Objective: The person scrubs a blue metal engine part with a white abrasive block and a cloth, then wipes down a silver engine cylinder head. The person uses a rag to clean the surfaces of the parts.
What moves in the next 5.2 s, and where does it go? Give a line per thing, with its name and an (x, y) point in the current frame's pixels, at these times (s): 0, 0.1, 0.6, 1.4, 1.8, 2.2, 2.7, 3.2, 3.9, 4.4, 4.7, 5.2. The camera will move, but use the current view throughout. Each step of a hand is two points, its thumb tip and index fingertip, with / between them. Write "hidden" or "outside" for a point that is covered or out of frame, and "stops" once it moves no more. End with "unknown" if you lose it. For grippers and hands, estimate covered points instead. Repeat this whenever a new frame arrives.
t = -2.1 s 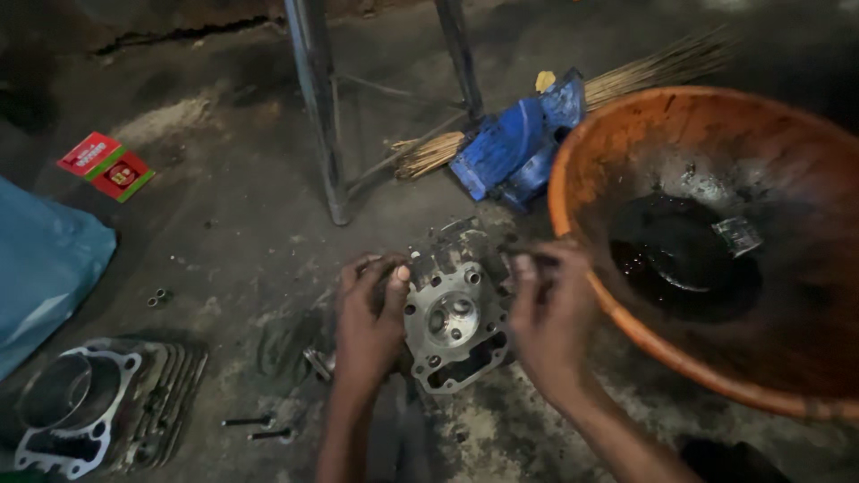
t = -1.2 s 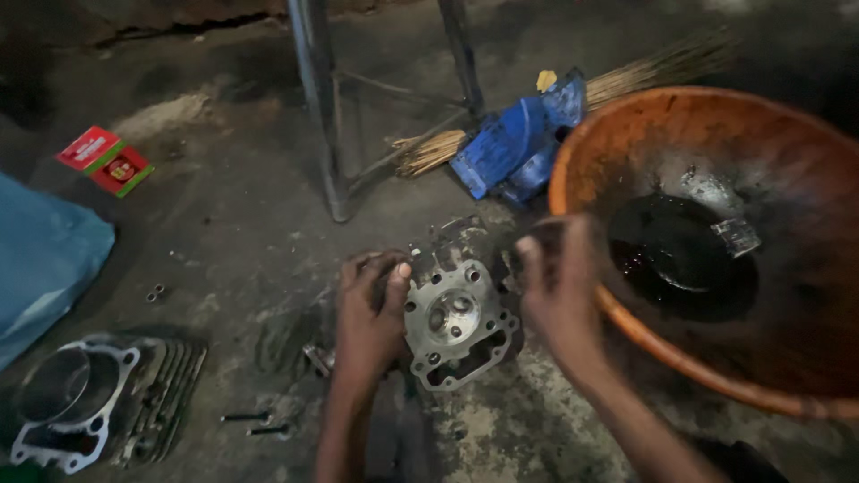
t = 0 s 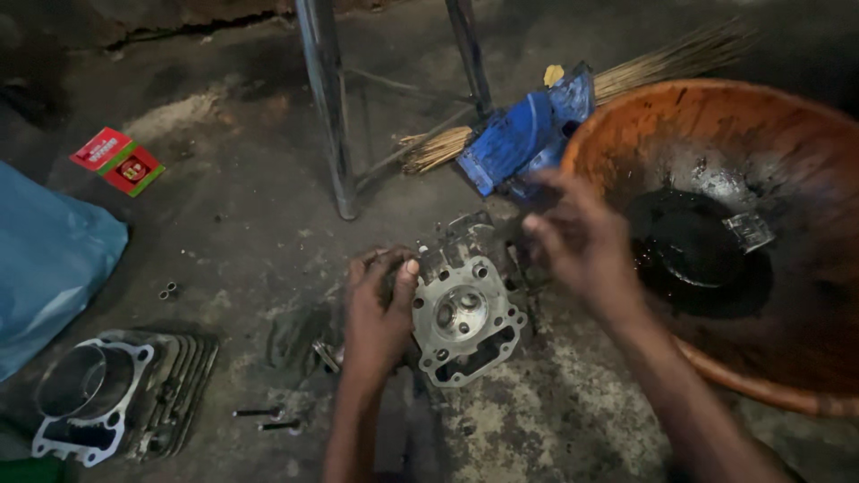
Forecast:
flat grimy scrubbing block: (540, 204) (560, 198) (540, 225) (499, 241) (538, 205) (528, 202) (490, 223) (459, 230) (473, 202) (455, 239) (465, 224) (463, 227)
right hand: (532, 223)/(539, 173) (533, 220)/(550, 177) (539, 217)/(540, 210) (498, 239)/(508, 230) (532, 218)/(542, 213) (527, 206)/(535, 203) (503, 226)/(507, 211) (478, 226)/(481, 184) (481, 218)/(477, 186) (475, 227)/(474, 205) (477, 226)/(475, 205) (478, 218)/(484, 193)

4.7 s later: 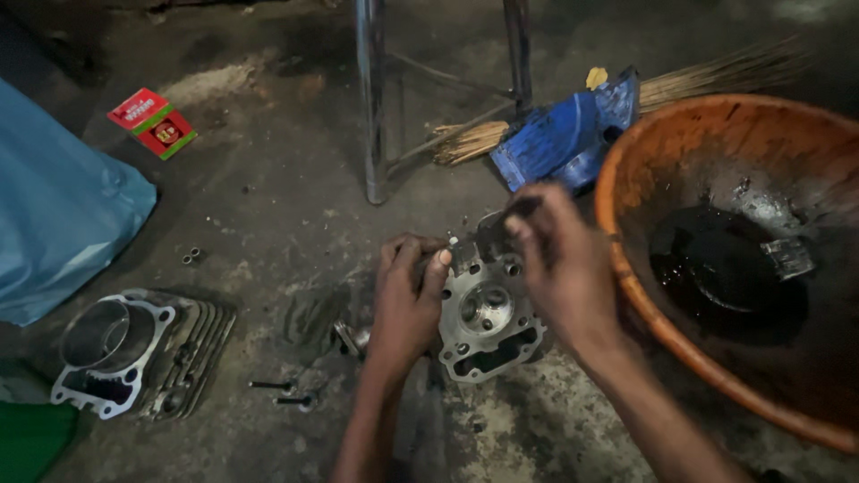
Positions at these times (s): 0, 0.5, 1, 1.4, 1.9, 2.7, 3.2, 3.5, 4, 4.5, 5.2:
flat grimy scrubbing block: (510, 217) (507, 219) (569, 182) (507, 222) (508, 223) (514, 218) (489, 238) (510, 233) (531, 216) (551, 195) (515, 225)
left hand: (444, 257)/(440, 249) (444, 256)/(438, 248) (442, 257)/(438, 248) (444, 255)/(439, 246) (444, 258)/(441, 248) (437, 257)/(435, 251) (436, 252)/(427, 232) (438, 251)/(433, 234) (435, 252)/(433, 238) (433, 251)/(430, 240) (413, 248)/(430, 240)
right hand: (522, 220)/(523, 198) (524, 212)/(534, 186) (534, 208)/(546, 172) (511, 225)/(519, 190) (527, 224)/(534, 186) (513, 227)/(527, 196) (490, 242)/(510, 204) (516, 230)/(542, 200) (526, 217)/(537, 200) (544, 214)/(553, 202) (524, 224)/(543, 204)

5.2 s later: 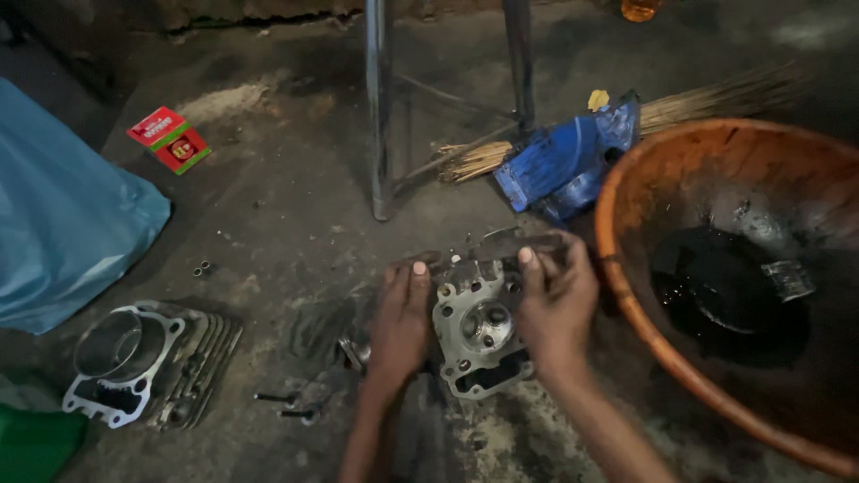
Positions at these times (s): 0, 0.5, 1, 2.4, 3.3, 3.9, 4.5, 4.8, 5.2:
flat grimy scrubbing block: (518, 246) (515, 244) (520, 230) (490, 263) (494, 263) (484, 264) (486, 260) (490, 260) (499, 264)
left hand: (418, 266)/(434, 258) (418, 271)/(427, 273) (417, 275)/(424, 271) (421, 278)/(427, 274) stops
right hand: (526, 245)/(545, 225) (519, 250)/(532, 229) (513, 236)/(537, 201) (492, 277)/(488, 258) (494, 273)/(491, 257) (483, 274)/(486, 261) (487, 271)/(488, 259) (489, 272)/(492, 259) (486, 274)/(508, 268)

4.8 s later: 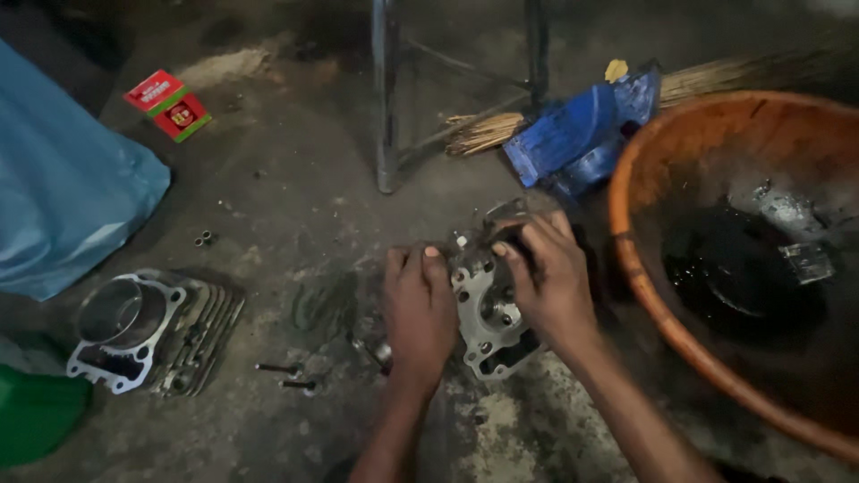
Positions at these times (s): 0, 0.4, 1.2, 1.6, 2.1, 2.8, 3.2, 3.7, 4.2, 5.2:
flat grimy scrubbing block: (502, 237) (511, 242) (516, 244) (547, 227) (528, 218) (525, 216) (533, 226) (560, 206) (548, 210) (516, 244)
right hand: (500, 249)/(504, 236) (496, 252)/(519, 246) (495, 253)/(514, 257) (533, 232)/(546, 233) (527, 233)/(529, 227) (526, 232)/(533, 220) (526, 235)/(536, 230) (540, 230)/(549, 221) (535, 229)/(539, 210) (536, 251)/(549, 222)

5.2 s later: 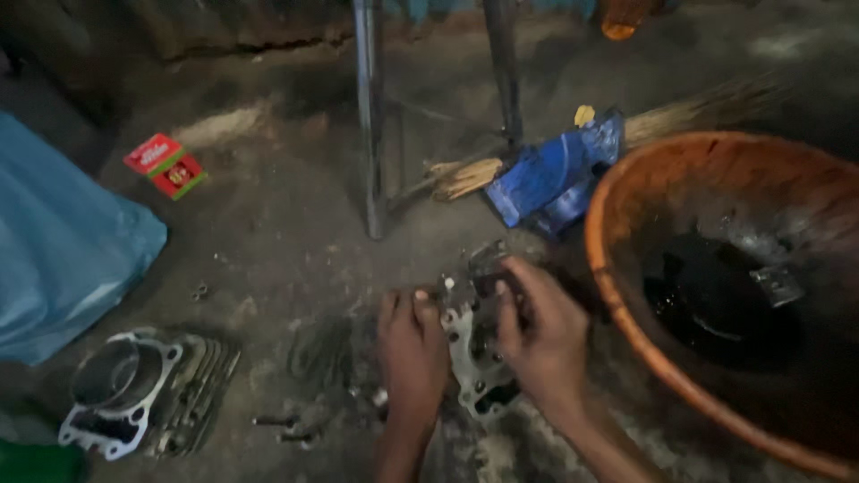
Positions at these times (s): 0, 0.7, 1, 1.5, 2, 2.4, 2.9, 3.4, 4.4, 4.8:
flat grimy scrubbing block: (497, 280) (544, 266) (543, 281) (513, 269) (499, 278) (506, 262) (503, 285) (520, 261) (479, 281) (506, 247)
left hand: (420, 295)/(427, 291) (420, 300)/(427, 295) (416, 298)/(427, 292) (413, 300)/(424, 296) (383, 293)/(422, 293) (375, 291)/(404, 296) (374, 292)/(407, 294) (402, 296)/(408, 284) stops
right hand: (516, 286)/(525, 259) (536, 281)/(555, 260) (520, 292)/(537, 275) (517, 279)/(537, 262) (479, 291)/(497, 268) (520, 266)/(519, 263) (496, 278)/(497, 280) (518, 270)/(528, 241) (482, 283)/(483, 253) (496, 269)/(498, 244)

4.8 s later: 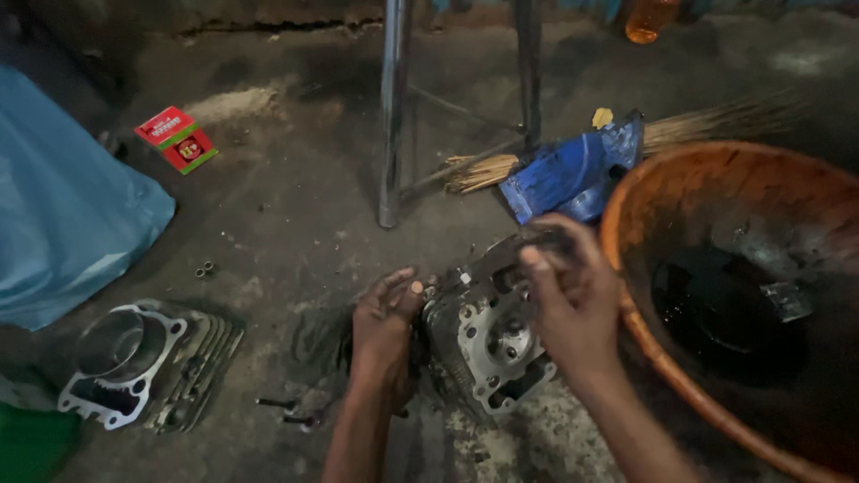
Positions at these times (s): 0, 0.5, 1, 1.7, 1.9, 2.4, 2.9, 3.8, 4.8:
flat grimy scrubbing block: (523, 248) (514, 259) (459, 303) (475, 291) (500, 271) (467, 284) (485, 278) (498, 276) (465, 294)
right hand: (512, 269)/(515, 244) (507, 279)/(515, 250) (459, 318)/(459, 287) (506, 290)/(514, 252) (499, 291)/(505, 254) (475, 299)/(479, 266) (492, 289)/(493, 260) (492, 288)/(499, 266) (479, 288)/(480, 266)

